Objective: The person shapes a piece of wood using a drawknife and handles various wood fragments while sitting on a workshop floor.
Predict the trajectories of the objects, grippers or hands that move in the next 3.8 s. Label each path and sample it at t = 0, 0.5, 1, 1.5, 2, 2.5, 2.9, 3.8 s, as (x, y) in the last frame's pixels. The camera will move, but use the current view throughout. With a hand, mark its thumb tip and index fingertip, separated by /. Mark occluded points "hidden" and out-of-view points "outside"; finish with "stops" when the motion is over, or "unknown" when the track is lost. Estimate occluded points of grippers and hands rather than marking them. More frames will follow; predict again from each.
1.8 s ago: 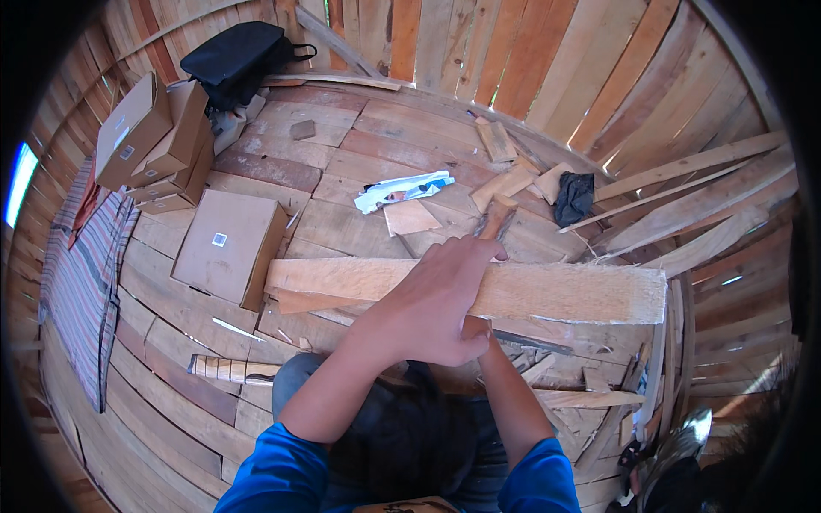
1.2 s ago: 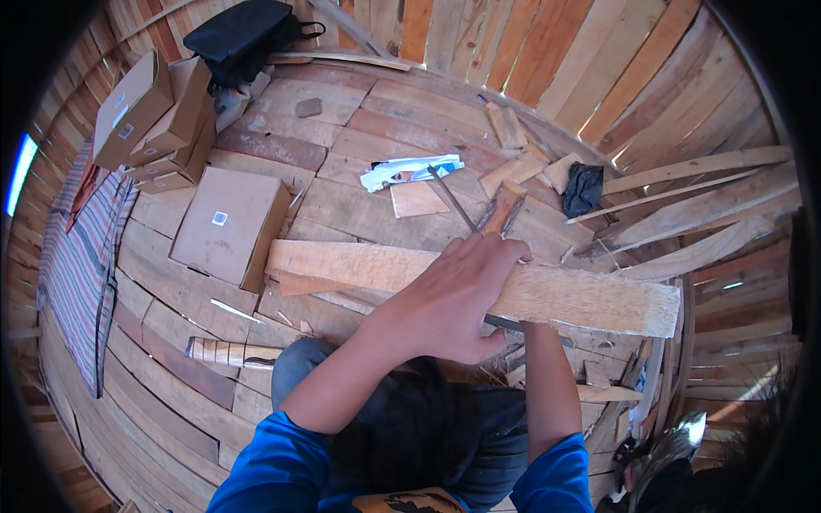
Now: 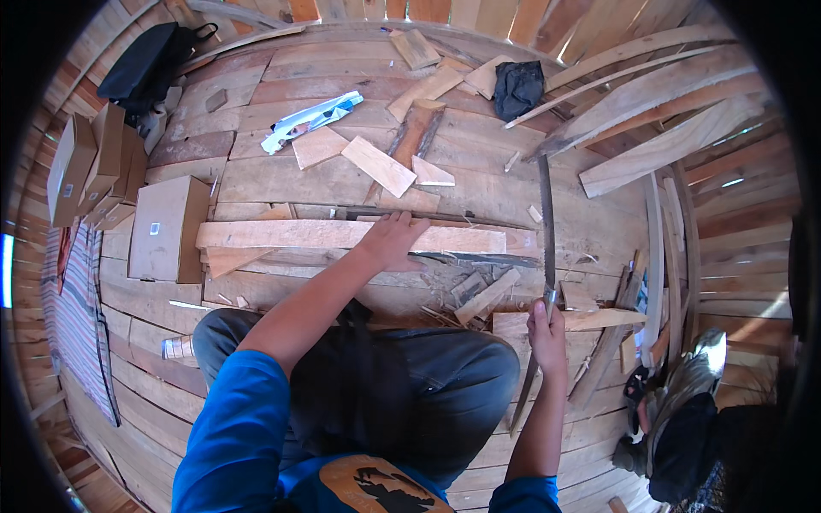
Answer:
narrow hand saw with wooden handle: (550, 272) (521, 275) (507, 269) (503, 264) (503, 266) (502, 272) (508, 281) (509, 289)
left hand: (421, 268)/(423, 225) (431, 261)/(425, 215) (448, 256)/(418, 203) (445, 262)/(424, 202) (423, 255)/(419, 212) stops
right hand: (539, 300)/(531, 316) (512, 303)/(507, 309) (503, 299)/(502, 298) (498, 295)/(500, 293) (497, 296)/(498, 294) (495, 301)/(500, 293) (501, 309)/(506, 302) (499, 312)/(503, 303)

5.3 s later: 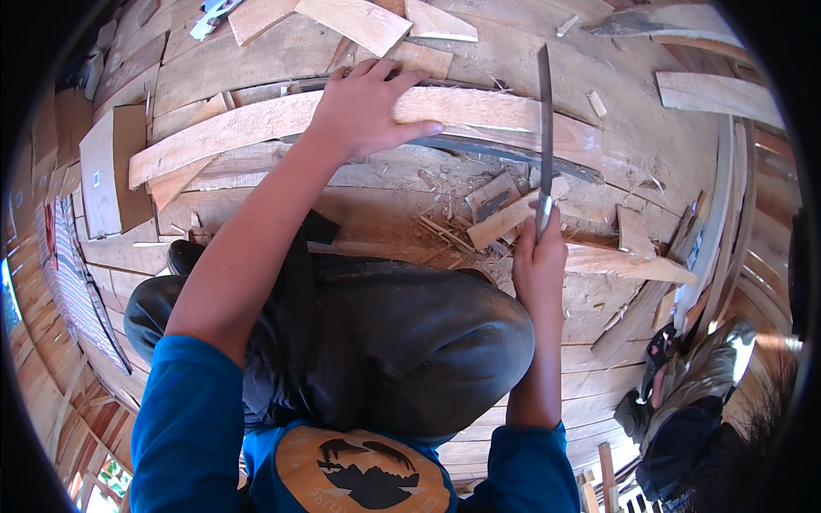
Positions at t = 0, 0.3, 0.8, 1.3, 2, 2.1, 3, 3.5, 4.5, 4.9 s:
narrow hand saw with wooden handle: (546, 176) (552, 192) (551, 196) (550, 183) (550, 154) (553, 172) (552, 152) (554, 174) (560, 204) (558, 198)
right hand: (528, 214)/(534, 201) (533, 227)/(538, 214) (531, 226)/(534, 218) (532, 215)/(532, 210) (535, 193)/(536, 188) (535, 206)/(535, 200) (536, 193)/(535, 190) (537, 209)/(536, 205) (537, 232)/(536, 229) (535, 224)/(530, 229)

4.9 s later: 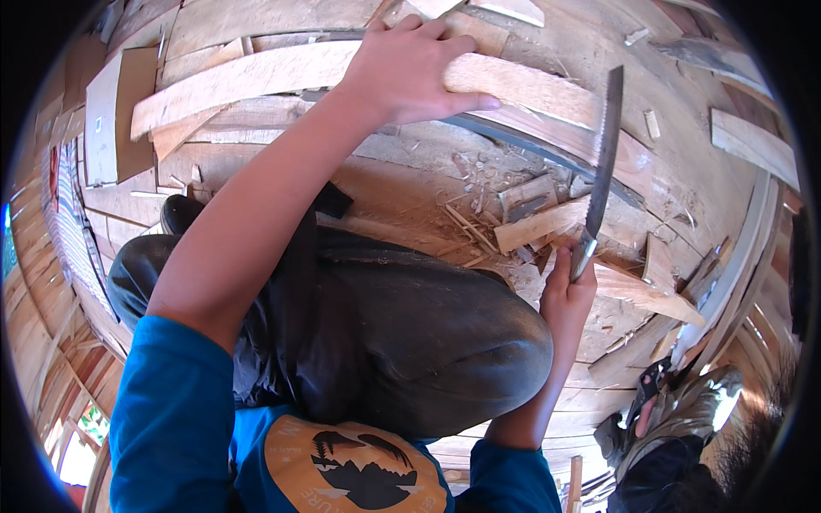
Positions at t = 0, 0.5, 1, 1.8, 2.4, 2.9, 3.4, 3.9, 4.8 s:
narrow hand saw with wooden handle: (595, 213) (594, 207) (592, 228) (608, 175) (607, 164) (611, 162) (610, 161) (605, 176) (604, 192)
left hand: (488, 100)/(461, 40) (489, 92)/(462, 42) (492, 94)/(457, 35) (493, 96)/(457, 45) (498, 92)/(459, 44) (498, 94)/(460, 43) (498, 91)/(460, 42) (498, 94)/(464, 40) (481, 118)/(470, 47)
right hand: (566, 236)/(559, 238) (565, 230)/(554, 255) (559, 245)/(546, 271) (577, 198)/(570, 232) (578, 198)/(570, 232) (577, 194)/(567, 226) (579, 193)/(569, 225) (576, 210)/(566, 243) (570, 220)/(559, 250)

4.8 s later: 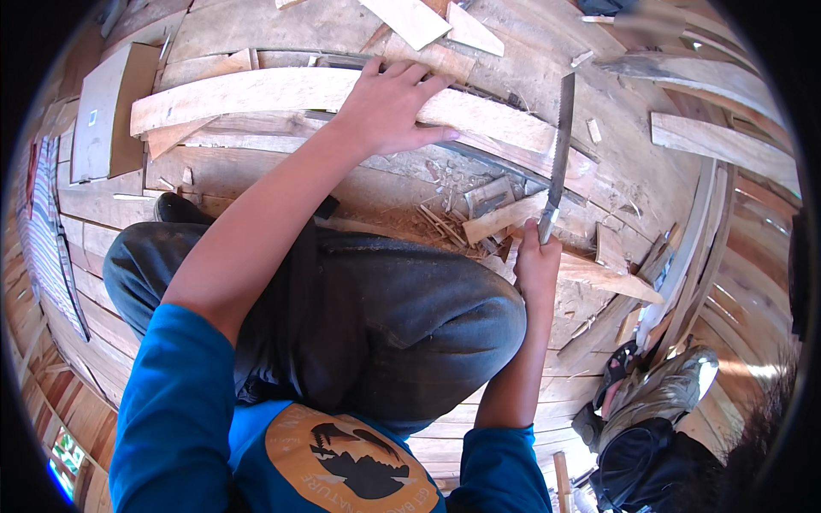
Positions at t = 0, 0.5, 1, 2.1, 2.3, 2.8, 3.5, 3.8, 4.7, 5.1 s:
long pale wooden plank: (346, 91) (332, 90) (326, 91) (357, 92) (358, 93) (369, 94) (362, 87) (361, 90) (333, 90) (348, 92)
narrow hand saw with wooden handle: (555, 191) (547, 181) (549, 179) (552, 176) (551, 177) (548, 187) (552, 174) (553, 178) (555, 179) (551, 186)
left hand: (452, 132)/(446, 74) (437, 135)/(440, 80) (441, 135)/(451, 73) (448, 133)/(444, 74) (452, 133)/(444, 74) (452, 136)/(440, 75) (463, 128)/(446, 68) (458, 143)/(446, 73) (296, 117)/(297, 62) (269, 98)/(293, 60)
right hand: (528, 218)/(519, 245) (524, 212)/(520, 237) (526, 210)/(523, 236) (523, 209)/(516, 235) (521, 210)/(514, 237) (519, 218)/(509, 244) (520, 208)/(509, 233) (517, 208)/(506, 233) (523, 202)/(512, 225) (521, 211)/(512, 236)

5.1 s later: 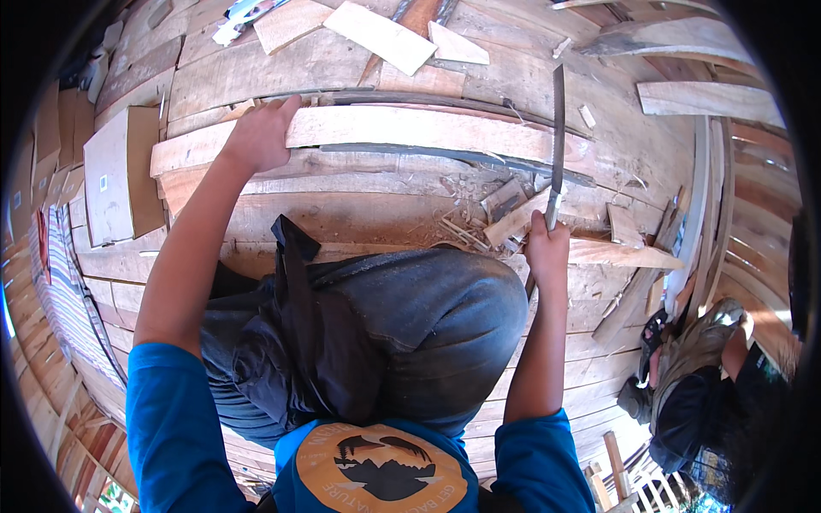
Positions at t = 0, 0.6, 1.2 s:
narrow hand saw with wooden handle: (557, 178) (550, 161) (551, 180)
left hand: (279, 142)/(295, 102) (428, 152)/(429, 82) (458, 135)/(446, 93)
right hand: (534, 207)/(530, 232) (533, 189)/(529, 211) (531, 209)/(527, 232)

